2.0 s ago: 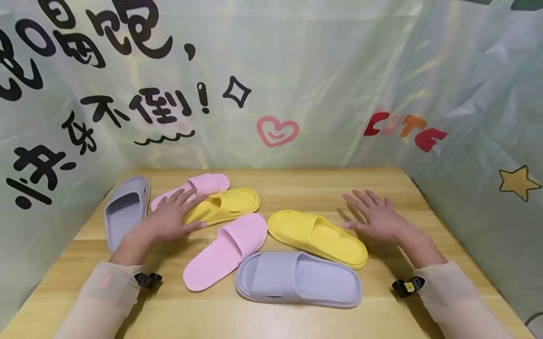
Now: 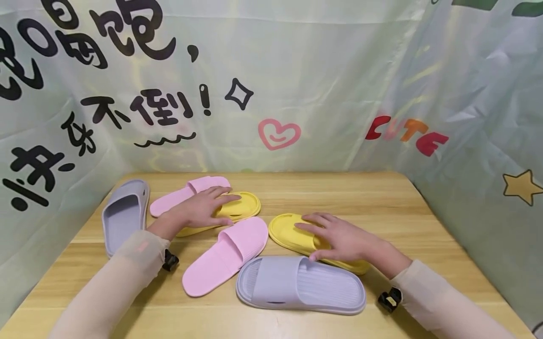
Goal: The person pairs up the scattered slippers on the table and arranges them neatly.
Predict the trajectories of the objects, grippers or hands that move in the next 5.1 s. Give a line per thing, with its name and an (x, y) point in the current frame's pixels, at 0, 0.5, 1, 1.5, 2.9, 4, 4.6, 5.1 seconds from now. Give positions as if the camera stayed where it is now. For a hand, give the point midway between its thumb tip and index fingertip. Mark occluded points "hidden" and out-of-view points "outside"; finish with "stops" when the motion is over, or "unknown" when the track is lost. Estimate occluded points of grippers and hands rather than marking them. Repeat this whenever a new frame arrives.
yellow slipper: (221, 212) (221, 212) (221, 212) (221, 212) (226, 200) (248, 194) (266, 193) (281, 194)
yellow slipper: (319, 242) (319, 242) (320, 242) hidden (325, 233) (342, 219) (355, 215) (363, 215)
left hand: (239, 211) (239, 212) (239, 213) (241, 215) (249, 206) (275, 191) (295, 188) (309, 187)

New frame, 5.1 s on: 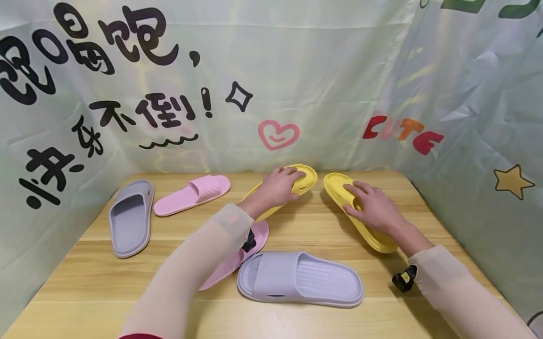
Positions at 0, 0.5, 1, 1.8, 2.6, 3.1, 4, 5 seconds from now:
yellow slipper: (279, 192) (291, 193) (299, 195) (307, 206) (316, 213) (318, 214) (326, 214) (328, 215)
left hand: (307, 185) (319, 186) (325, 186) (332, 196) (340, 199) (344, 207) (345, 215) (348, 205)

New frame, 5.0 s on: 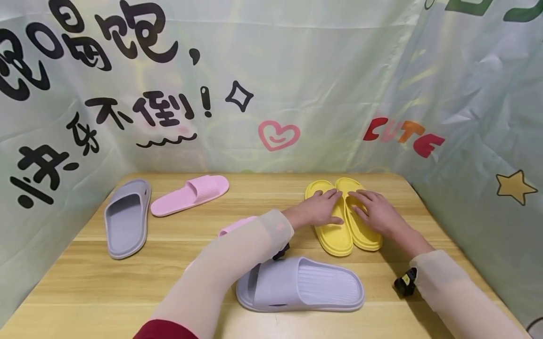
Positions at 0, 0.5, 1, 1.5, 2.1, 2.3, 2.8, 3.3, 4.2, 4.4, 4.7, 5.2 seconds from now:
pink slipper: (230, 231) (230, 231) (230, 231) (230, 231) (230, 231) (230, 231) (226, 256) (221, 257) (214, 257) stops
left hand: (349, 208) (341, 201) (333, 202) (318, 202) (290, 212) (283, 220) (268, 240) (258, 248) (233, 235) (224, 230) (208, 221) (178, 205)
right hand: (357, 203) (359, 202) (356, 204) (344, 210) (324, 231) (317, 240) (302, 267) (291, 297) (289, 301) stops

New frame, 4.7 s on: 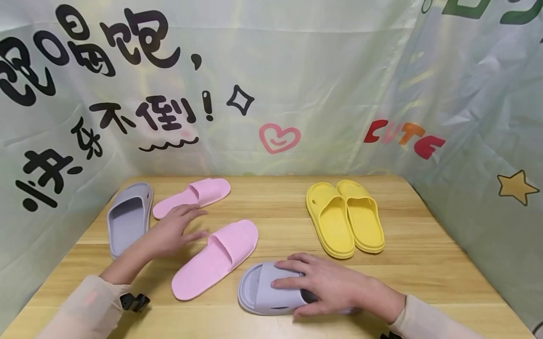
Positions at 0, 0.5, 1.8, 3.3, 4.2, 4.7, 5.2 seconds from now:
gray-purple slipper: (130, 221) (130, 221) (130, 222) (130, 222) (131, 213) (143, 208) (158, 206)
gray-purple slipper: (301, 288) (301, 288) (301, 289) (305, 286) (308, 279) (309, 273) (310, 264)
left hand: (209, 223) (180, 207) (152, 196) (148, 200) (146, 188) (160, 182) (175, 181)
right hand: (290, 302) (290, 302) (293, 305) (297, 300) (301, 291) (302, 283) (301, 268)

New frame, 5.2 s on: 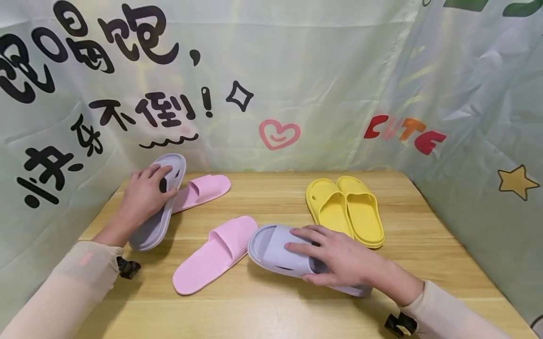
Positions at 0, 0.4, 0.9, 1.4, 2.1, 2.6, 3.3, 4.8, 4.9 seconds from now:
gray-purple slipper: (158, 202) (171, 201) (188, 202) (209, 201) (230, 200) (243, 201) (256, 204) (260, 214) (260, 214)
gray-purple slipper: (309, 260) (311, 250) (313, 239) (311, 227) (307, 214) (305, 210) (297, 208) (292, 214) (292, 214)
left hand: (175, 178) (190, 177) (208, 178) (229, 176) (251, 176) (264, 177) (274, 179) (266, 191) (267, 192)
right hand: (301, 264) (301, 248) (301, 227) (300, 211) (298, 194) (299, 187) (295, 183) (284, 196) (283, 197)

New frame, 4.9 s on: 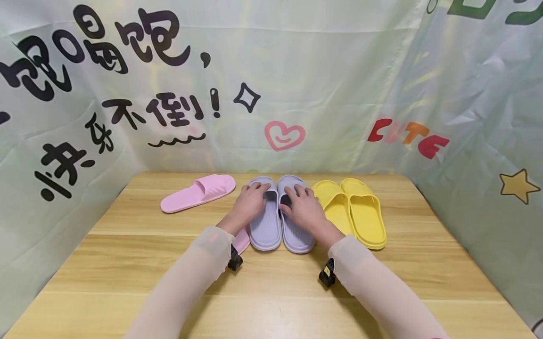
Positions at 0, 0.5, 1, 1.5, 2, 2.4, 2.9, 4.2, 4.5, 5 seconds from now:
left hand: (272, 192) (272, 193) (278, 196) (277, 197) (273, 197) (264, 193) (243, 189) (222, 188) stops
right hand: (288, 197) (288, 198) (292, 199) (292, 199) (290, 199) (288, 198) (275, 200) (228, 226) (218, 233) (212, 239)

